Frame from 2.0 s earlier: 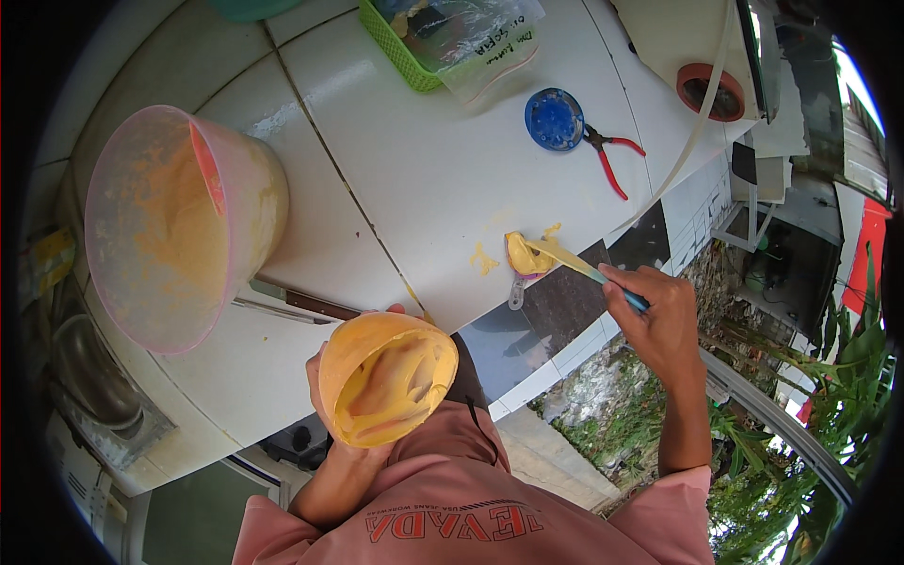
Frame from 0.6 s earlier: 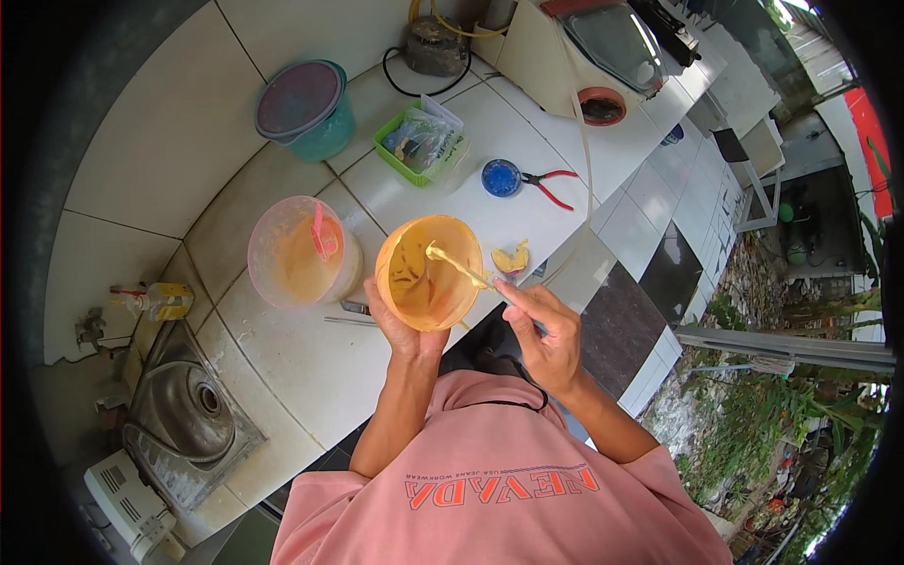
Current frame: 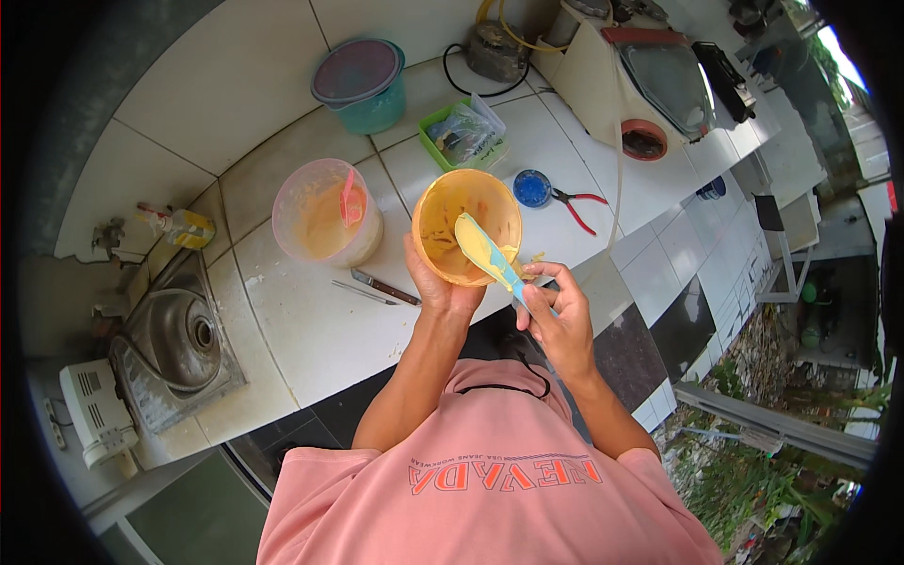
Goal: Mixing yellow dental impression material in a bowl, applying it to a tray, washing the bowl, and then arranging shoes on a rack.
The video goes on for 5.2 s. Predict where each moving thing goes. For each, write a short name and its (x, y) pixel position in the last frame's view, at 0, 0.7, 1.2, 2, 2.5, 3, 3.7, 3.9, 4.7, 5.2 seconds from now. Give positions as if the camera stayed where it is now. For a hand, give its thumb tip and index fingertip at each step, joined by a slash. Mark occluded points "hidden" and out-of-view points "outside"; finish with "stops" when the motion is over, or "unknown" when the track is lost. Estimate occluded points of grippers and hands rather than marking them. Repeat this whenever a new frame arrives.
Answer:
orange mixing bowl: (466, 227) (515, 274) (520, 348) (508, 364) (496, 336) (481, 359) (477, 370) (475, 374) (469, 383) (474, 372)
blue mixing spatula: (499, 264) (566, 297) (563, 260) (540, 268) (544, 333) (553, 265) (561, 265) (553, 267) (550, 260) (559, 269)
left hand: (416, 225)/(445, 195) (465, 281)/(478, 252) (486, 352)/(500, 328) (477, 376)/(487, 352) (463, 358)/(470, 326) (455, 378)/(458, 350) (449, 389)/(452, 360) (448, 395)/(452, 365) (446, 404)/(447, 377) (440, 400)/(447, 366)
right hand: (530, 293)/(525, 276) (581, 285)/(567, 280) (578, 266)/(569, 253) (567, 274)/(555, 265) (576, 324)/(562, 322) (578, 262)/(564, 256) (584, 262)/(571, 255) (578, 265)/(563, 259) (575, 256)/(560, 251) (578, 272)/(562, 258)

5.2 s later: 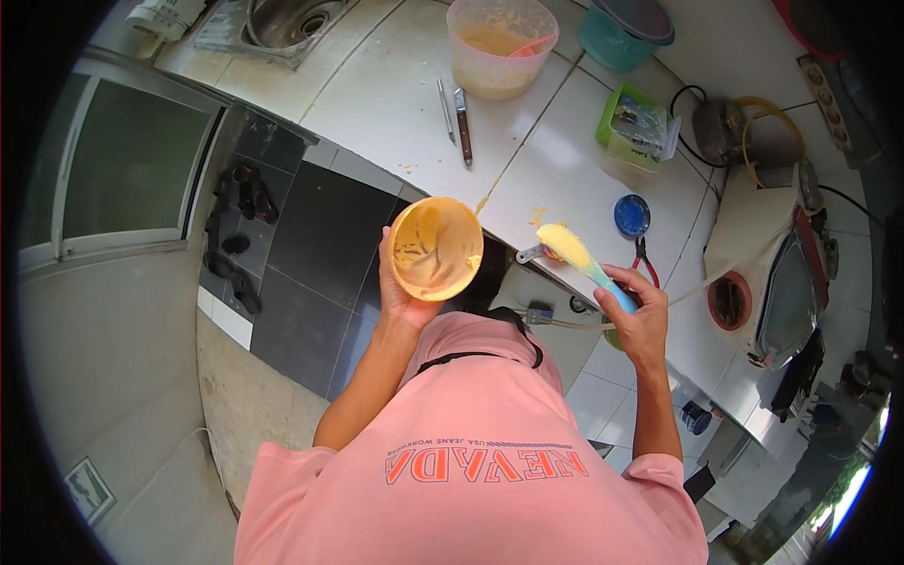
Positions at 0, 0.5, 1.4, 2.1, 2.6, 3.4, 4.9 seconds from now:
orange mixing bowl: (435, 249) (513, 216) (470, 207) (450, 203) (421, 199) (482, 188) (504, 265)
blue mixing spatula: (590, 267) (538, 262) (469, 205) (508, 199) (488, 243) (558, 307) (605, 276)
left hand: (388, 230)/(426, 219) (458, 191)/(488, 184) (395, 177)/(459, 157) (383, 169)/(430, 141) (363, 177)/(401, 148) (422, 160)/(473, 129) (475, 238)/(507, 230)
right hand: (599, 287)/(602, 263) (551, 275)/(550, 275) (548, 251)/(509, 210) (537, 224)/(536, 212) (518, 286)/(492, 268) (568, 323)/(571, 299) (610, 292)/(614, 281)

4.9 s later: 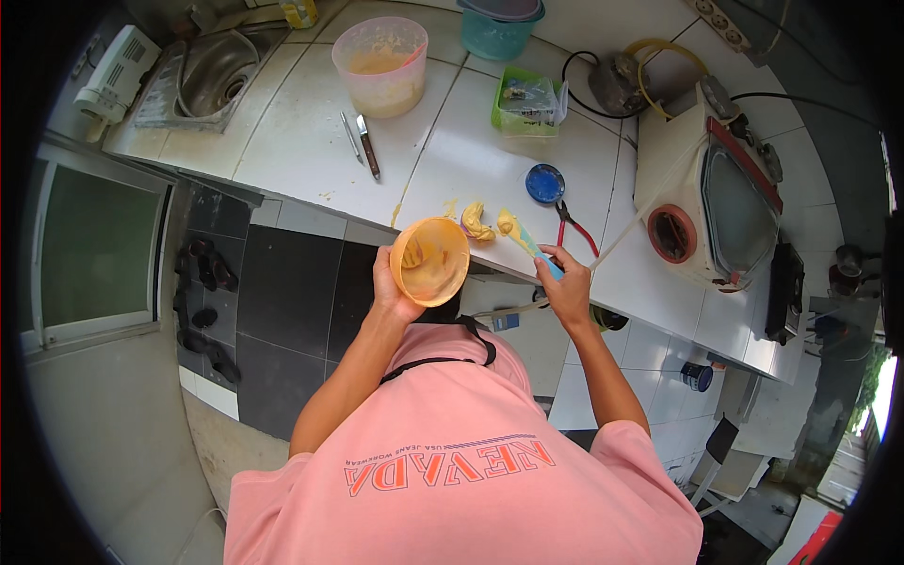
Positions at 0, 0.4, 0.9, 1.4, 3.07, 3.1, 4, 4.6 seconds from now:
orange mixing bowl: (429, 261) (430, 255) (433, 228) (378, 238) hidden hidden (354, 262) (355, 260)
left hand: (396, 242)/(425, 228) (400, 238)/(426, 223) (405, 206)/(435, 196) (345, 218)/(372, 205) unknown

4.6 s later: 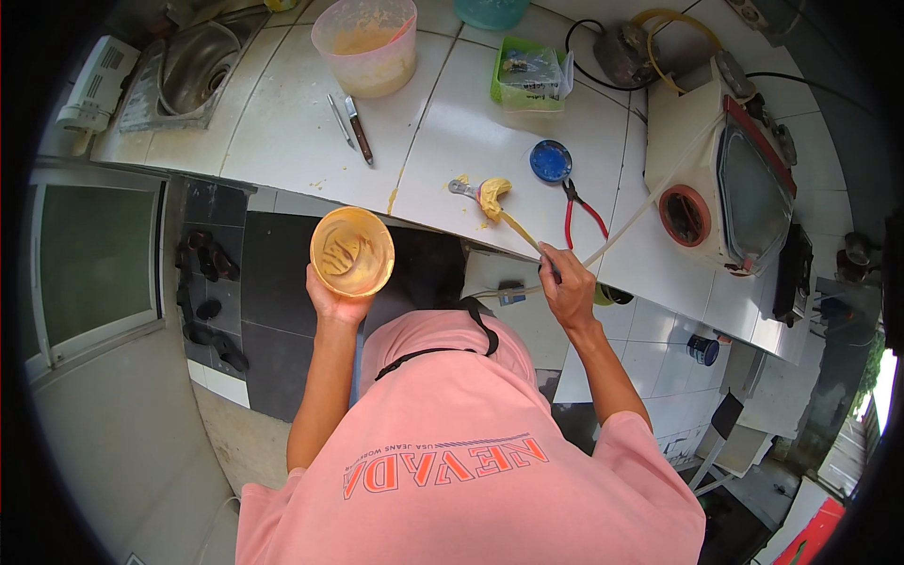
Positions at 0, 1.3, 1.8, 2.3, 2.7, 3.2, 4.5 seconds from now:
orange mixing bowl: (352, 251) (346, 250) (389, 230) (439, 188) (443, 181) (438, 183) (387, 166)
blue mixing spatula: (527, 237) (519, 245) (516, 248) (455, 236) (489, 168) (479, 175) (410, 221)
left hand: (320, 244)/(342, 227) (318, 238)/(343, 224) (343, 211)/(383, 196) (386, 163)/(423, 143) (386, 155)/(428, 137) (388, 133)/(453, 127) (332, 148)/(390, 122)
right hand: (547, 260)/(545, 244) (543, 271)/(539, 256) (541, 273)/(542, 251) (482, 257)/(478, 258) (538, 218)/(529, 180) (542, 223)/(507, 179) (447, 249)/(408, 255)

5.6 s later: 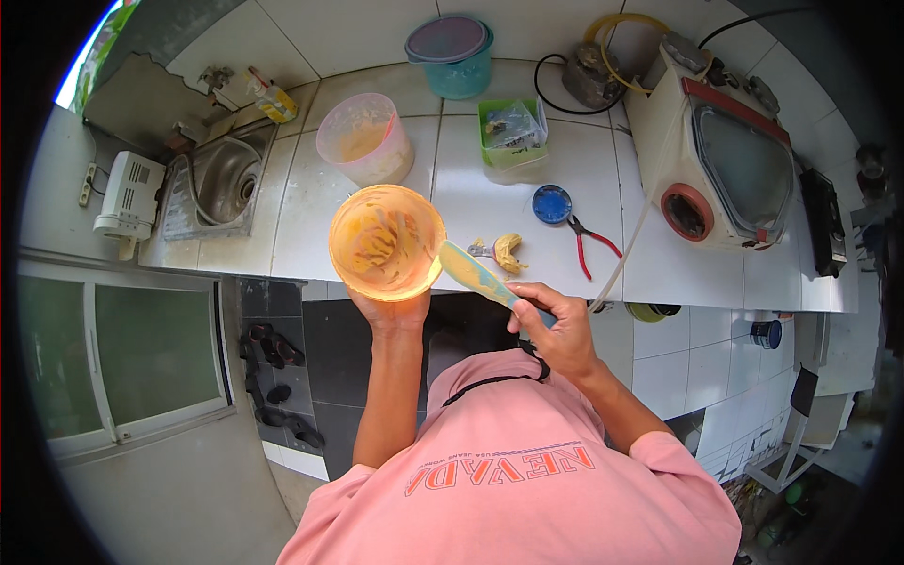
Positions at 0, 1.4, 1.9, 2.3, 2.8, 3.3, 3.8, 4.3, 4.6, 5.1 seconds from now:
orange mixing bowl: (387, 243) (359, 254) (343, 261) (316, 264) (308, 276) (311, 276) (311, 278) (309, 280) stops
blue mixing spatula: (494, 288) (430, 316) (386, 322) (533, 289) (530, 275) (536, 276) (534, 285) (532, 284) (535, 278) (541, 274)
left hand: (343, 242)/(369, 210) (288, 259)/(310, 229) (268, 248)/(292, 224) (255, 257)/(271, 240) (249, 269)/(265, 252) (255, 270)/(269, 255) (256, 271)/(272, 256) (256, 274)/(270, 258) (252, 277)/(265, 260) (256, 278)/(268, 266)
right hand: (516, 305)/(512, 271) (423, 333)/(404, 310) (375, 328)/(367, 319) (515, 307)/(529, 289) (517, 295)/(524, 274) (528, 298)/(536, 279) (527, 309)/(531, 290) (526, 307)/(530, 288) (528, 299)/(532, 280) (535, 295)/(540, 276)

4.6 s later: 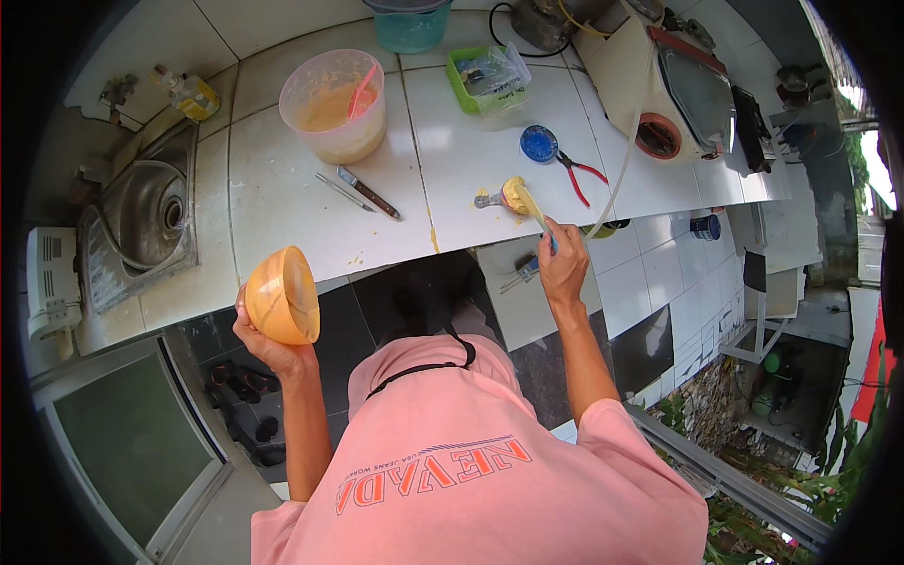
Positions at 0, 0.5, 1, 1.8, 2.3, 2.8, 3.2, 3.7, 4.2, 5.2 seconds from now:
orange mixing bowl: (282, 295) (285, 298) (288, 296) (335, 274) (225, 228) (148, 208) (148, 208) (148, 208) (148, 208) hidden
blue mixing spatula: (538, 216) (543, 211) (539, 223) (382, 285) (254, 211) (170, 217) stops
round purple lid with blue rim: (410, 3) (410, 3) (410, 3) (410, 3) (410, 3) outside (328, 86) (341, 95) (333, 93) (143, 127)
left hand: (237, 310)/(246, 282) (243, 309)/(252, 289) (245, 309)/(256, 280) (288, 284)/(312, 255) (194, 254)/(211, 221) (251, 145)/(271, 134) (268, 124)/(290, 122) (309, 128)/(293, 116) (341, 97)/(309, 72) (122, 78)/(120, 71)
right hand: (549, 236)/(550, 218) (555, 231)/(555, 212) (553, 243)/(552, 225) (391, 298)/(385, 247) (414, 132)/(414, 90) (420, 15)/outside (346, 131)/(316, 98) (357, 154)/(337, 122) (313, 48)/(321, 14) (162, 142)/(162, 143)

